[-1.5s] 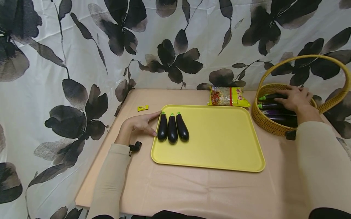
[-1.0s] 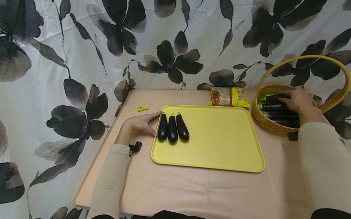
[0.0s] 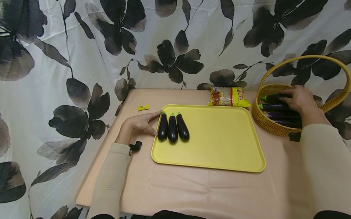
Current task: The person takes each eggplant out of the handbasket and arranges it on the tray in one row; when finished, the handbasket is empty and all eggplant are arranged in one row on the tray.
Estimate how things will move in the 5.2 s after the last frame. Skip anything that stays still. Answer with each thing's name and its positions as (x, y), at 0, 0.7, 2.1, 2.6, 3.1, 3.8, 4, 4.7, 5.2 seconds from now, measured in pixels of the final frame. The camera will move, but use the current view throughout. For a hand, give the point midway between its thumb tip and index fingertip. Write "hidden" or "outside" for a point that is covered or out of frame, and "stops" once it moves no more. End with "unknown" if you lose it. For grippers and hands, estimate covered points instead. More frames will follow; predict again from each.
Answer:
dark eggplant with green stem: (279, 97) (285, 93) (264, 102) (237, 108) (220, 115) (209, 127) (209, 130) (201, 129) (195, 128)
right hand: (283, 94) (288, 91) (266, 101) (237, 105) (220, 115) (206, 128) (204, 130) (196, 128) (191, 126)

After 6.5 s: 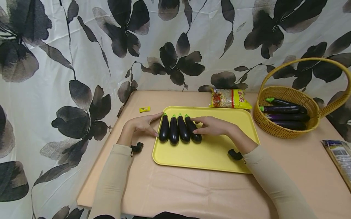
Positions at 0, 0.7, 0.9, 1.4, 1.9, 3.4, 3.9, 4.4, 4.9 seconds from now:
right hand: (191, 126) (211, 110) (219, 107) (238, 98) (259, 94) (275, 106) (275, 108) (275, 107) (279, 101)

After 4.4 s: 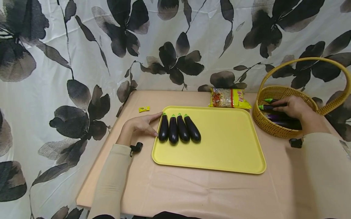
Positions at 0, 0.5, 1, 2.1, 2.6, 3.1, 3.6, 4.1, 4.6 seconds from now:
dark eggplant with green stem: (279, 109) (280, 104) (279, 106) (251, 106) (235, 111) (219, 116) (210, 120) (208, 123) (207, 124)
right hand: (275, 107) (279, 101) (278, 102) (249, 101) (232, 107) (216, 113) (206, 119) (204, 123) (203, 123)

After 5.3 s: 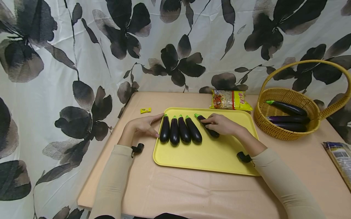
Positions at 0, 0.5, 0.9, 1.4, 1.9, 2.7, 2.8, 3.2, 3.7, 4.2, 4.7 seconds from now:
purple eggplant with grayish stem: (288, 119) (288, 119) (288, 119) (288, 119) (288, 119) (288, 119) (288, 119) (288, 119) (284, 125) stops
right hand: (203, 124) (202, 124) (203, 122) (218, 111) (240, 101) (275, 96) (276, 97) (277, 104) (278, 113) (278, 116) (275, 115)

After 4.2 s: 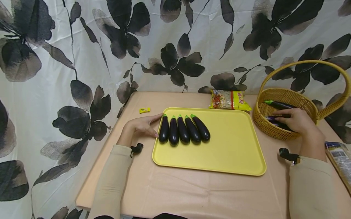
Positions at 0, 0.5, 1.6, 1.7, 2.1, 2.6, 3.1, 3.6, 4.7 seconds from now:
purple eggplant with grayish stem: (282, 124) (281, 123) (279, 117) (280, 114) (284, 109) (283, 108) (283, 107) (278, 104) (235, 122)
right hand: (277, 116) (274, 115) (274, 113) (275, 111) (280, 103) (279, 101) (281, 98) (275, 97) (226, 115)

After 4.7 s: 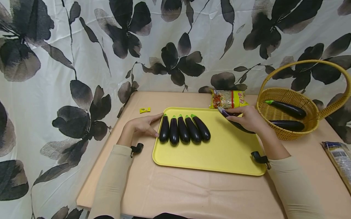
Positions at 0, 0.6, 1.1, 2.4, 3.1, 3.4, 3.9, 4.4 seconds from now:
purple eggplant with grayish stem: (236, 121) (225, 124) (223, 126) (217, 126) (214, 128) stops
right hand: (227, 115) (216, 120) (216, 123) (210, 121) (216, 114) (229, 106) (245, 99) (262, 98)

